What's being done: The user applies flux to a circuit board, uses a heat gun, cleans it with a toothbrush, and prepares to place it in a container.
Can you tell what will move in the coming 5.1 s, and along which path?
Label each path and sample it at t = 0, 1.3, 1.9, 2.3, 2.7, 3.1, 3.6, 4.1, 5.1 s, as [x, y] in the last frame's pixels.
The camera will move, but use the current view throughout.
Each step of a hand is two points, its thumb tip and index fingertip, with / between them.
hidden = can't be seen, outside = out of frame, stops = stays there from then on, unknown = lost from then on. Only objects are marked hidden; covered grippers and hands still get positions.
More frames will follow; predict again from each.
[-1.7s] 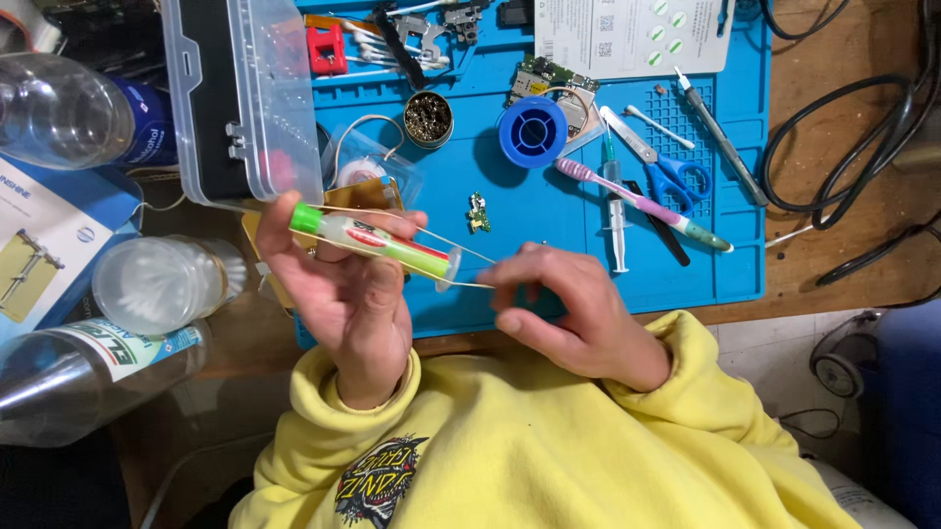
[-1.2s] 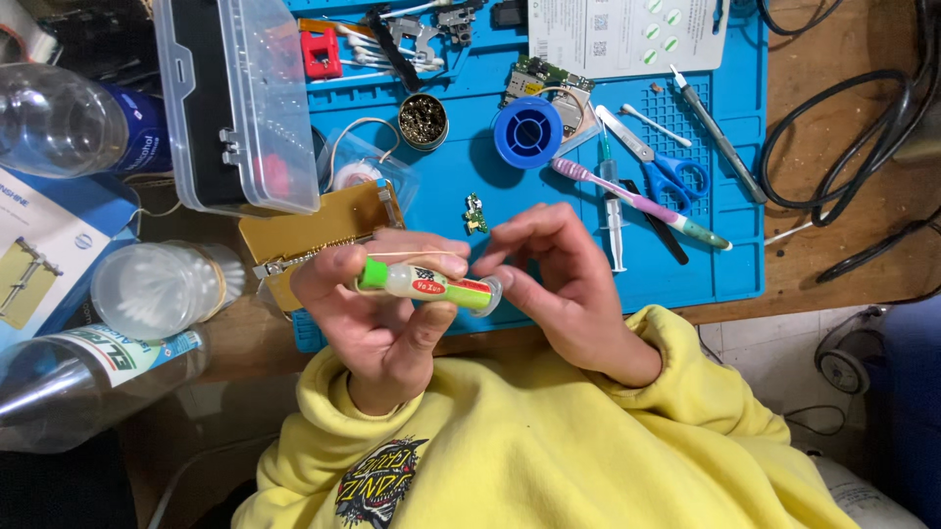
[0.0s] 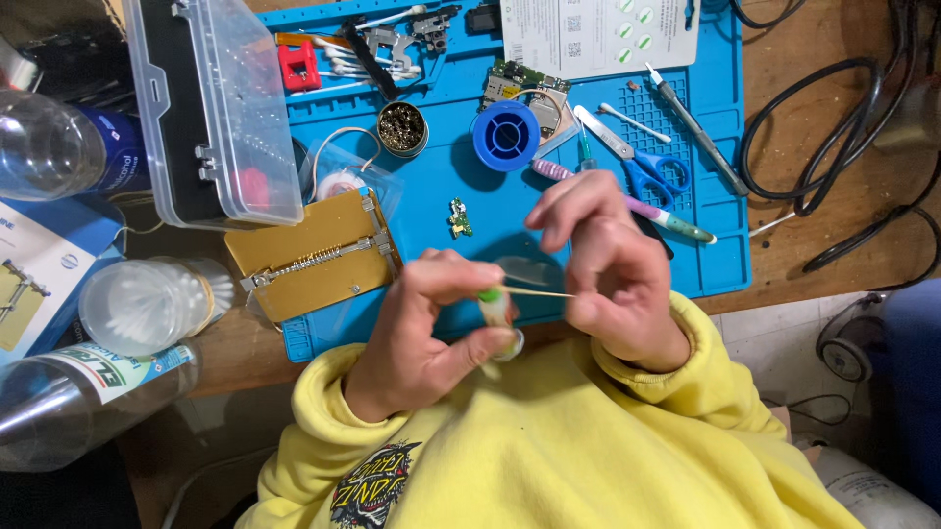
flux syringe with green cap: [498, 314] [468, 295] [486, 260] stops
thin tan rubber band: [535, 292] [570, 235] [579, 254] [525, 322] [575, 343] [548, 391] [529, 385] [509, 380] [530, 373]
left hand: [510, 337]/[488, 283] [488, 292]/[478, 250] [509, 274]/[480, 221] [500, 366]/[510, 353] [409, 453]/[403, 442] [502, 426]/[542, 423] [523, 408]/[497, 374] [377, 437]/[298, 409] [494, 396]/[468, 390]
right hand: [576, 304]/[576, 297] [584, 265]/[560, 263] [597, 282]/[571, 289] [553, 332]/[541, 355] [759, 211]/[738, 277] [595, 386]/[592, 383] [511, 424]/[501, 399] [707, 286]/[658, 330] [573, 371]/[578, 380]

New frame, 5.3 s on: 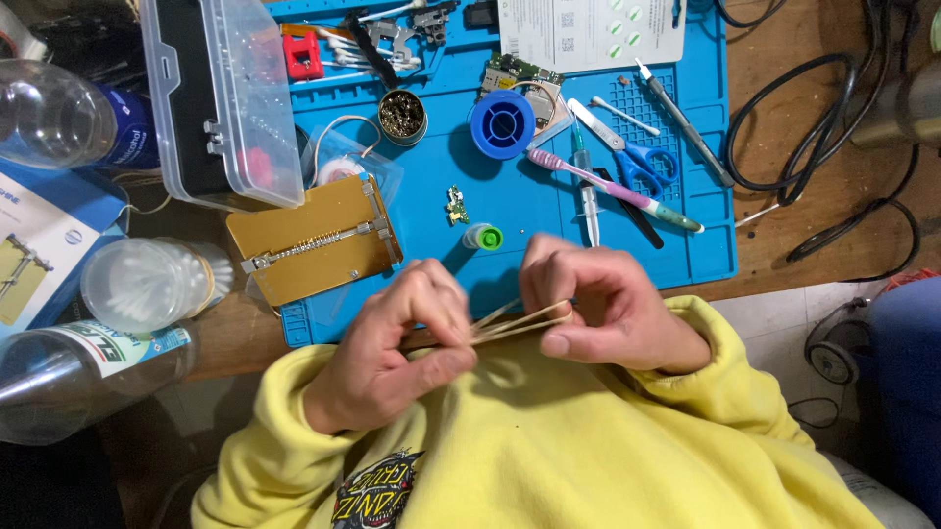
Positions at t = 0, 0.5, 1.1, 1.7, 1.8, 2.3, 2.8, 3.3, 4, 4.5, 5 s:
flux syringe with green cap: [482, 237] [482, 237] [496, 238] [470, 243] [463, 242] [450, 252] [434, 239] [430, 234] [444, 217] [483, 218] [479, 215]
thin tan rubber band: [518, 323] [488, 245] [491, 237] [497, 244] [497, 252] [482, 262] [468, 262] [464, 256] [474, 246] [515, 252] [486, 266]
left hand: [476, 353]/[452, 349] [472, 256]/[460, 254] [493, 243]/[501, 212] [472, 247]/[497, 226] [447, 247]/[482, 229] [437, 268]/[464, 244] [408, 239]/[443, 232] [385, 236]/[428, 223] [396, 209]/[450, 196] [426, 214]/[472, 197] [440, 229]/[476, 196]
right hand: [540, 341]/[572, 330] [506, 245]/[510, 234] [508, 214]/[500, 226] [499, 257]/[512, 249] [518, 254]/[530, 241] [507, 259]/[510, 257] [496, 264]/[503, 252] [506, 251]/[509, 239] [508, 249]/[526, 237] [495, 256]/[542, 250] [531, 220]/[557, 198]

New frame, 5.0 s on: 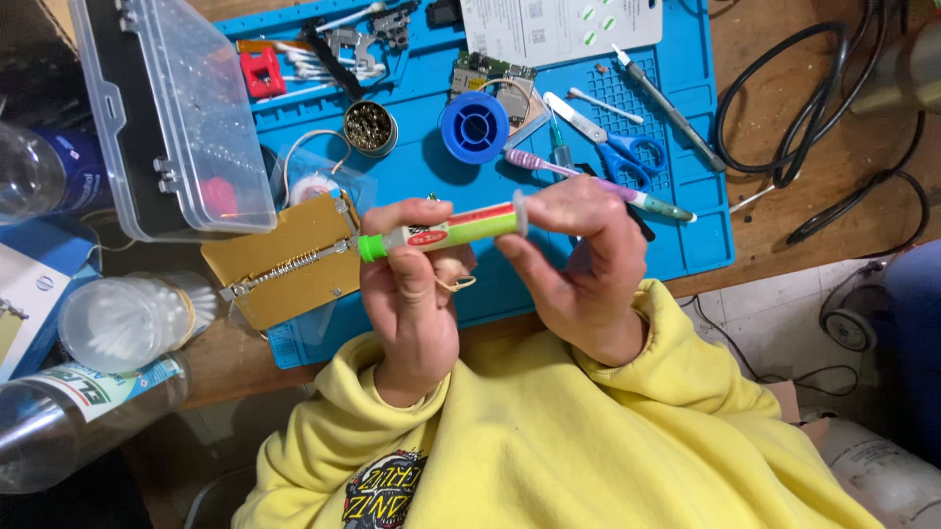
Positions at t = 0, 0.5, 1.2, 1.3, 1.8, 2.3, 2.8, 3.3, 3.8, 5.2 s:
flux syringe with green cap: [444, 231] [507, 200] [577, 247] [572, 246] [545, 218] [515, 242] [518, 262] [522, 259] [531, 237] [570, 357]
thin tan rubber band: [456, 284] [466, 262] [465, 261] [463, 257] [440, 237] [484, 267] [482, 274] [481, 281] [479, 288] [513, 354]
left hand: [400, 252]/[442, 209] [436, 244]/[441, 184] [454, 275]/[428, 205] [429, 274]/[425, 200] [435, 288]/[413, 215] [464, 271]/[469, 242] [477, 272]/[455, 225] [478, 267]/[446, 217] [435, 336]/[419, 308] [450, 293]/[425, 244]
right hand: [501, 230]/[526, 206] [519, 221]/[530, 208] [559, 258]/[567, 229] [552, 252]/[563, 225] [537, 246]/[590, 106] [501, 268]/[531, 190] [487, 288]/[509, 216] [486, 275]/[506, 212] [498, 243]/[524, 190] [551, 393]/[491, 305]

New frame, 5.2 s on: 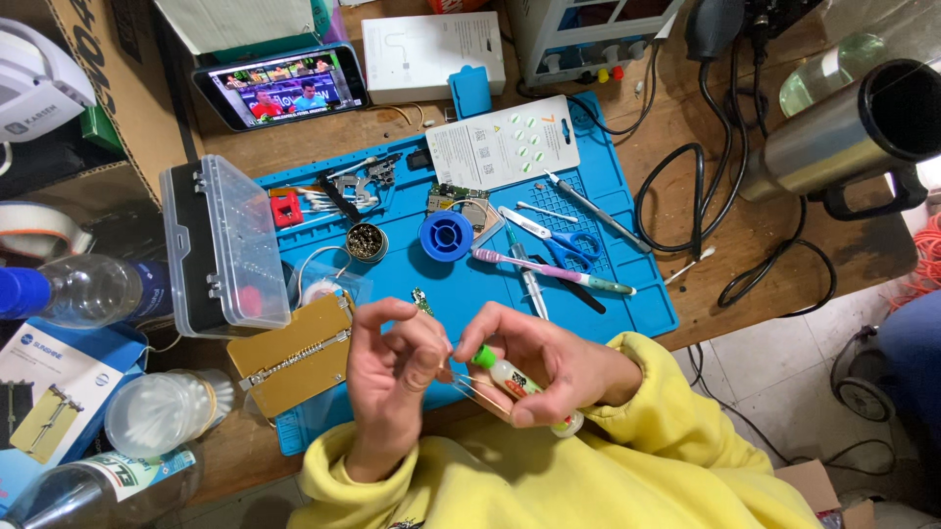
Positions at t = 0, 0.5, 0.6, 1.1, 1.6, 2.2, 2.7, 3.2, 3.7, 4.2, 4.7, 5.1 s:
flux syringe with green cap: [526, 391] [522, 350] [513, 343] [534, 311] [507, 317] [500, 331] [492, 342] [491, 350] [475, 339] [463, 342] [466, 336] [530, 305]
thin tan rubber band: [482, 394] [470, 347] [457, 350] [460, 345] [468, 342] [467, 345] [468, 332] [470, 344] [466, 340] [448, 337] [435, 338] [436, 346]
left hand: [431, 349]/[411, 313] [428, 360]/[405, 316] [444, 359]/[423, 310] [452, 365]/[382, 260] [459, 363]/[384, 270] [463, 368]/[368, 279] [477, 365]/[368, 281] [482, 370]/[373, 282] [479, 372]/[375, 280] [463, 358]/[369, 294] [437, 352]/[401, 280] [418, 341]/[412, 287]
right hand: [512, 419]/[464, 357] [498, 367]/[476, 314] [488, 358]/[469, 303] [553, 287]/[541, 257] [490, 340]/[524, 295] [498, 349]/[538, 309] [493, 360]/[515, 342] [517, 370]/[531, 357] [491, 358]/[489, 337] [472, 357]/[464, 338] [473, 352]/[474, 331] [523, 314]/[513, 278]

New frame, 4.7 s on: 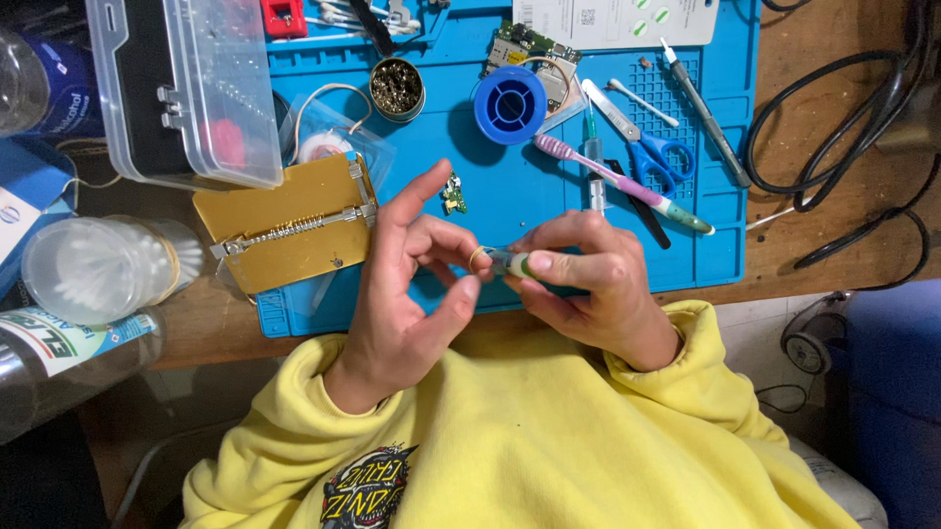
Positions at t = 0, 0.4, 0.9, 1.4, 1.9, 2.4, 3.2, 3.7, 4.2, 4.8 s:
flux syringe with green cap: [515, 264] [635, 255] [554, 269] [563, 263] [558, 283] [581, 251] [605, 245] [601, 269] [587, 275] [570, 280]
thin tan rubber band: [476, 260] [477, 272] [477, 235] [501, 277] [512, 273] [523, 269] [514, 258] [527, 260] [531, 261] [544, 258]
left hand: [475, 279]/[442, 170] [455, 261]/[457, 183] [478, 271]/[463, 191] [497, 292]/[509, 236] [487, 262]/[481, 217] [498, 274]/[464, 207] [504, 269]/[485, 192] [517, 282]/[430, 148] [521, 287]/[432, 152] [532, 287]/[501, 161]
right hand: [515, 282]/[533, 264] [623, 266]/[618, 209] [489, 290]/[500, 266] [512, 311]/[515, 263] [499, 266]/[517, 266] [547, 271]/[551, 261] [594, 237]/[558, 255] [587, 289]/[597, 253] [573, 293]/[570, 268] [547, 296]/[555, 269]

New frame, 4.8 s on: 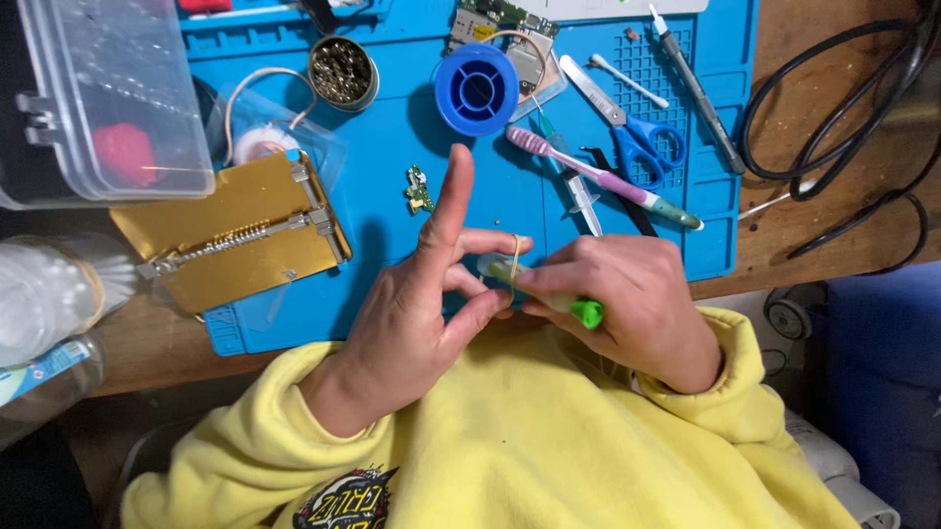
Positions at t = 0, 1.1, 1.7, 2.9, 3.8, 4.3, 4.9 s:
flux syringe with green cap: [544, 291] [490, 283] [468, 289] hidden [467, 290] [466, 286] [480, 265]
thin tan rubber band: [515, 267] [465, 263] [419, 287] [468, 305] [450, 276] [442, 263] [435, 259]
left hand: [503, 296]/[460, 159] [468, 297]/[439, 150] [403, 286]/[335, 162] [468, 337]/[476, 416] [458, 309]/[431, 247] [410, 275]/[430, 279] [439, 278]/[419, 235]
right hand: [520, 308]/[528, 280] [477, 300]/[480, 269] [440, 296]/[461, 274] [447, 284]/[483, 290] [456, 279]/[490, 280] [452, 277]/[473, 276] [464, 279]/[477, 266]

